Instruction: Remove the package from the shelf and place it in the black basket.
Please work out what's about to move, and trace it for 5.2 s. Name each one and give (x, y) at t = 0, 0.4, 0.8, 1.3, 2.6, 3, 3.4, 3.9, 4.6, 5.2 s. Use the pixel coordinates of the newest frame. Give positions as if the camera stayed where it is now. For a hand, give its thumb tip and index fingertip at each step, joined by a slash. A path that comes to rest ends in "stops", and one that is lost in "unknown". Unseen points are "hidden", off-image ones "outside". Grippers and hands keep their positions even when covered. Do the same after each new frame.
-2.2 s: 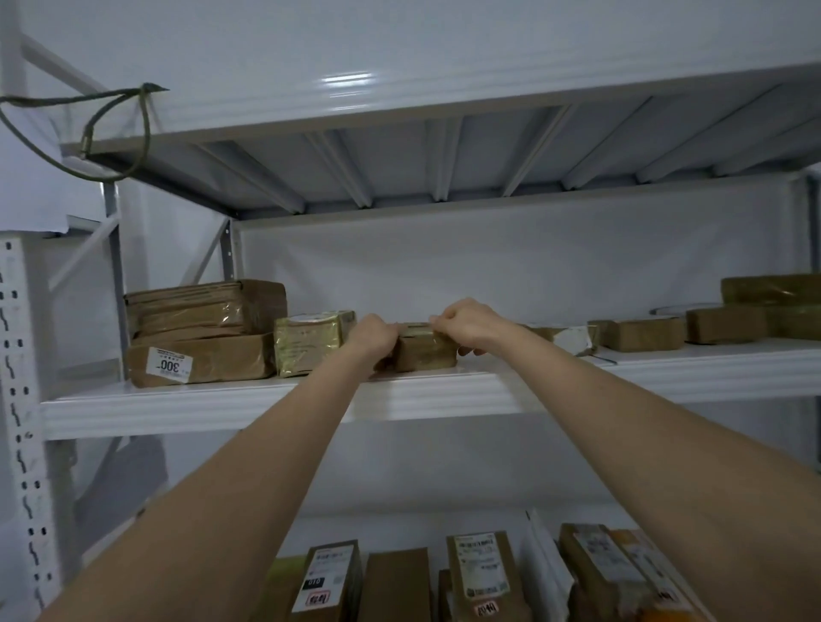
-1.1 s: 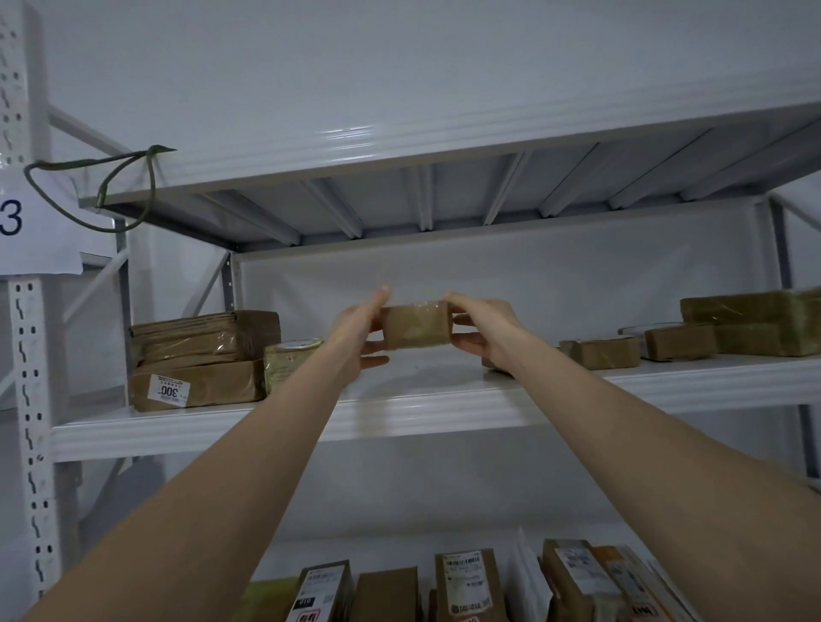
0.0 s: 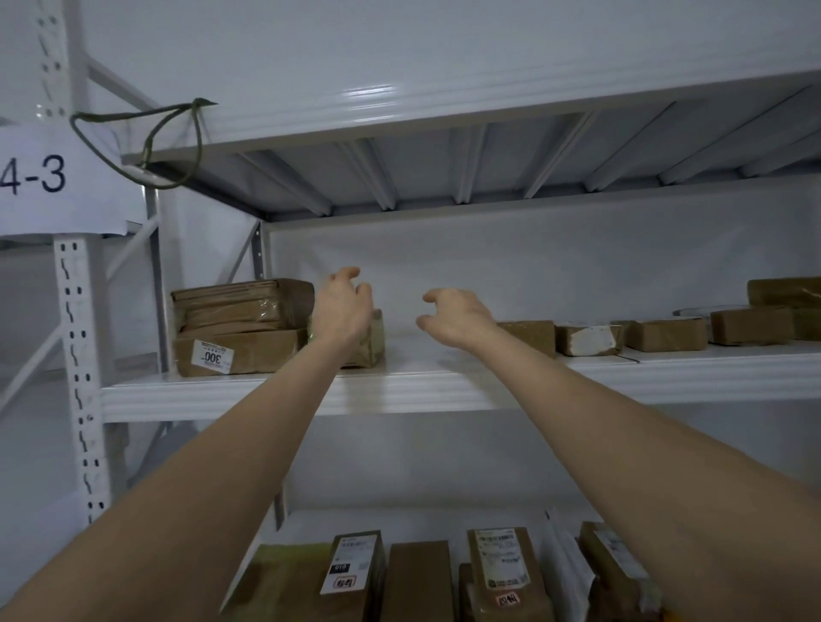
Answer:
yellow-taped box with white label: (364, 341) (331, 340) (349, 345) (418, 394) (424, 304) (454, 333) (467, 330) stops
thick brown cardboard package: (241, 307) (241, 307) (241, 307) (241, 307) (241, 307) (241, 307) (241, 307) (256, 303) (323, 342) (393, 511)
left hand: (358, 281)/(354, 267) (329, 297)/(322, 297) (335, 295)/(335, 302) (381, 374)/(378, 357) (395, 320)/(393, 299) (425, 338)/(437, 325) (308, 316)/(316, 286) (193, 277)/(199, 293) (226, 332)/(216, 334) (288, 553)/(284, 521)
right hand: (423, 316)/(427, 294) (363, 313)/(377, 320) (396, 307)/(401, 320) (444, 392)/(445, 378) (448, 310)/(459, 257) (476, 326)/(472, 311) (328, 315)/(344, 282) (265, 297)/(274, 297) (365, 339)/(374, 360) (440, 611)/(455, 564)

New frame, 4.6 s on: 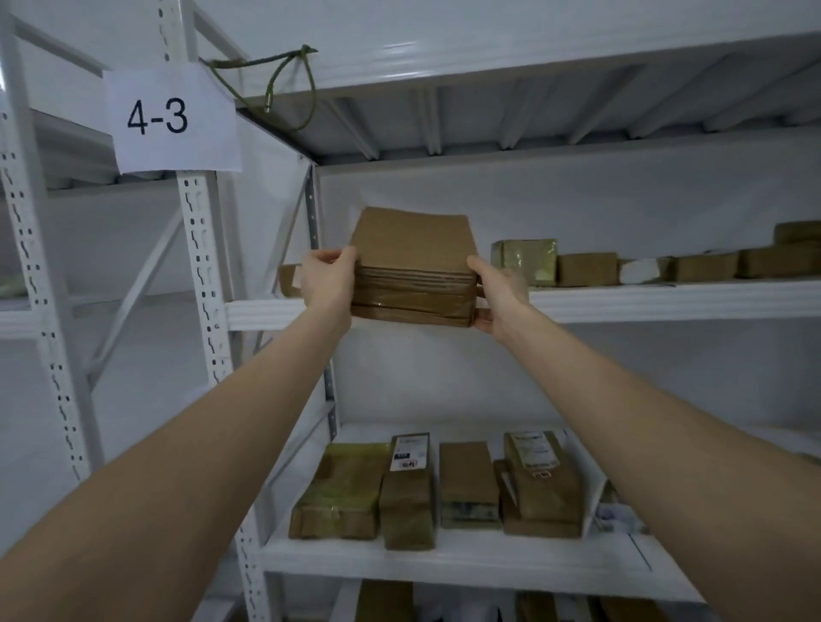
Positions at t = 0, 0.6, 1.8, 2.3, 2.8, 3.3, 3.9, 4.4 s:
thick brown cardboard package: (413, 265) (476, 396) (504, 517) (473, 595) (435, 610) outside outside outside
left hand: (353, 251)/(341, 253) (417, 405)/(401, 392) (438, 495)/(449, 491) (442, 548)/(416, 453) (423, 610)/(382, 552) outside outside outside
right hand: (463, 258)/(469, 275) (527, 441)/(531, 421) (579, 516)/(568, 538) (506, 600)/(517, 513) (476, 621)/(511, 540) outside outside outside

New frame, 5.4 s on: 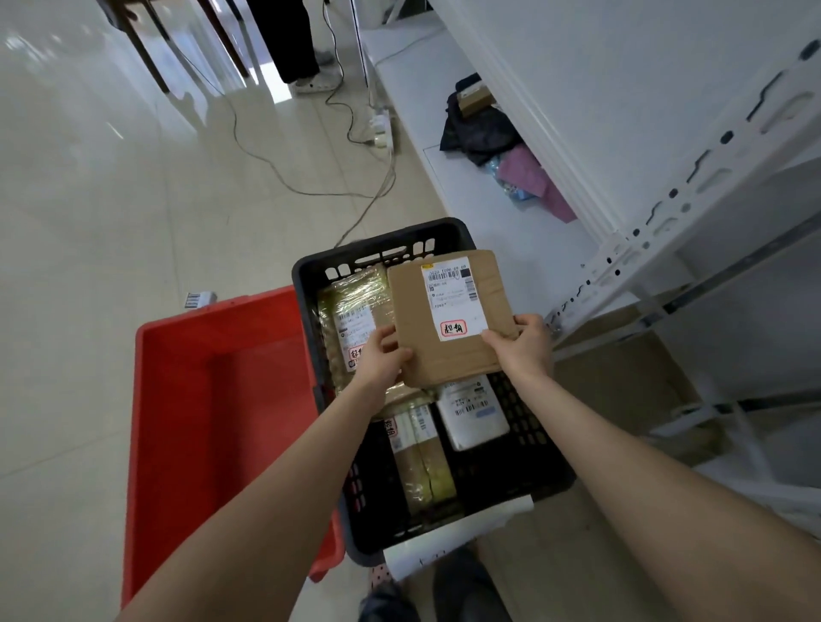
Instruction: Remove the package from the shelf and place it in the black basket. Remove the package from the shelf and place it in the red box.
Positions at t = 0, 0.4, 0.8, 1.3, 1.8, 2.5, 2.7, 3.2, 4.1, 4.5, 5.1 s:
thick brown cardboard package: (453, 317) (459, 428) (422, 458) (421, 455) (411, 455) (400, 460) stops
left hand: (408, 353)/(398, 328) (418, 455)/(400, 438) (376, 475)/(366, 462) (414, 492)/(407, 421) (393, 486)/(393, 423) (568, 550)/(622, 456) outside unknown
right hand: (483, 331)/(513, 321) (481, 419)/(516, 399) (448, 455)/(468, 426) (442, 456)/(467, 400) (431, 462)/(458, 400) (641, 575)/(716, 509) outside unknown

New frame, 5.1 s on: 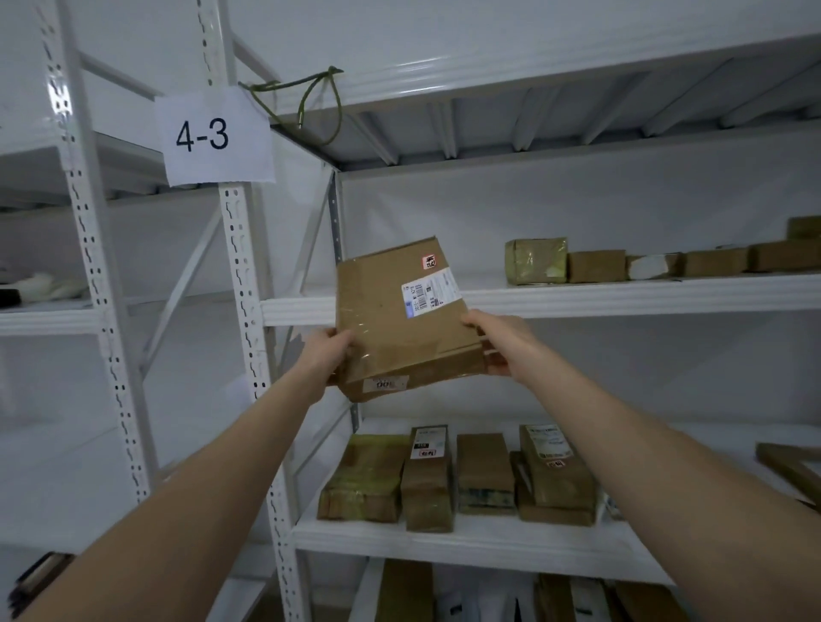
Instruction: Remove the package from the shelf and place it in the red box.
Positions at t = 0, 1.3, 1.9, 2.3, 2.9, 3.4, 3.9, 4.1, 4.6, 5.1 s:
flat brown cardboard box: (408, 318) (403, 553) (365, 605) outside outside outside outside outside outside outside
left hand: (356, 339)/(351, 339) (357, 500)/(367, 474) outside outside outside outside outside outside outside outside
right hand: (459, 322)/(464, 335) (464, 538)/(475, 503) (436, 601)/(442, 586) outside outside outside outside outside outside outside

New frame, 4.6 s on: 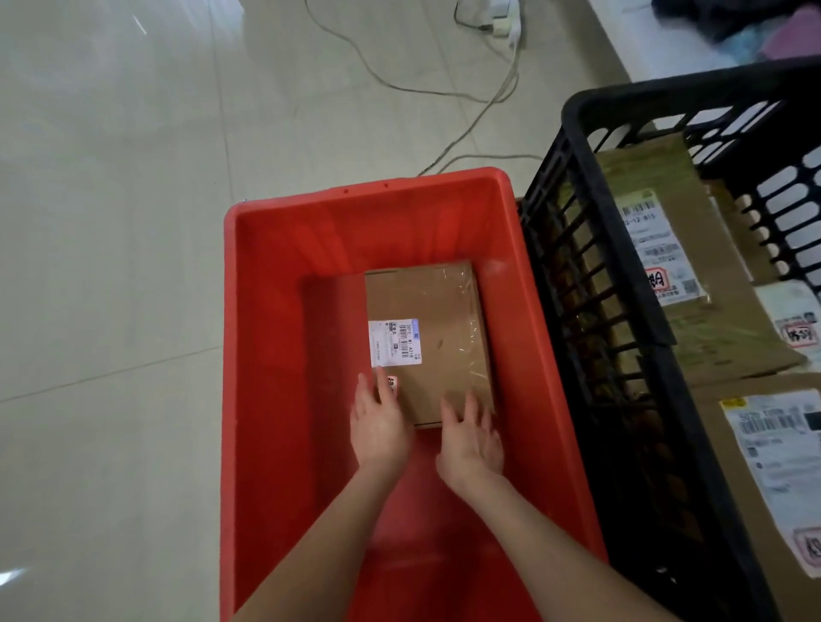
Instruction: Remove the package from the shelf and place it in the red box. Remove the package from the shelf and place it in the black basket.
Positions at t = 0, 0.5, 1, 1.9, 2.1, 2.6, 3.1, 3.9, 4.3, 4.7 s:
flat brown cardboard box: (427, 344) (391, 357) (388, 353) (399, 359) (399, 360) (384, 313) (429, 316) (429, 316) hidden hidden
left hand: (398, 405)/(374, 367) (371, 429)/(352, 428) (371, 420)/(358, 426) (360, 392)/(338, 345) (383, 416)/(398, 361) (362, 369)/(379, 323) (400, 411)/(424, 337) unknown
right hand: (445, 448)/(445, 391) (405, 460)/(414, 405) (410, 380)/(413, 347) (429, 421)/(432, 353) (436, 418)/(419, 361) (429, 354)/(403, 320) (491, 424)/(471, 341) unknown

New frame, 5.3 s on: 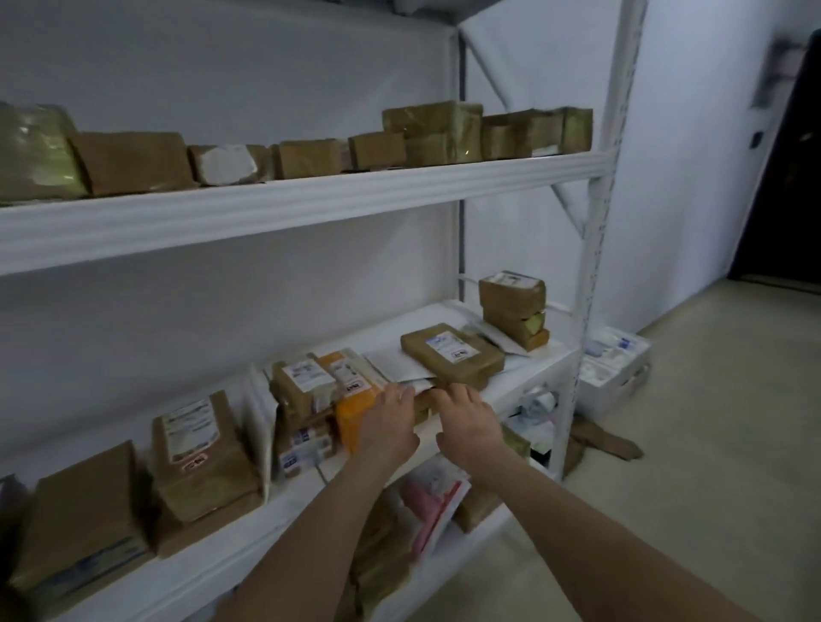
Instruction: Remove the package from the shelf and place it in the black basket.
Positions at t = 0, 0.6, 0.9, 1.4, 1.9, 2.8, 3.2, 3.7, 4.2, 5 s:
small brown box with white label: (512, 292) (512, 292) (512, 292) (502, 296) (482, 268) (451, 309) (457, 316) stops
small yellow-taped parcel: (516, 321) (516, 321) (516, 321) (516, 321) (516, 321) (516, 321) (516, 321) (511, 314) (502, 299) (459, 273)
left hand: (413, 430)/(411, 384) (525, 343)/(509, 326) (520, 308)/(500, 304) (515, 282)/(505, 290) (484, 282)/(475, 270) (435, 308)/(422, 305) (462, 290)/(454, 271) (531, 312)/(521, 317) (505, 281)/(501, 278) (460, 267)/(446, 270)
right hand: (442, 429)/(435, 393) (539, 337)/(536, 316) (530, 306)/(533, 290) (524, 278)/(525, 286) (506, 285)/(498, 269) (462, 306)/(455, 303) (482, 305)/(475, 299) (525, 308)/(524, 301) (517, 282)/(513, 298) (487, 269)/(482, 265)

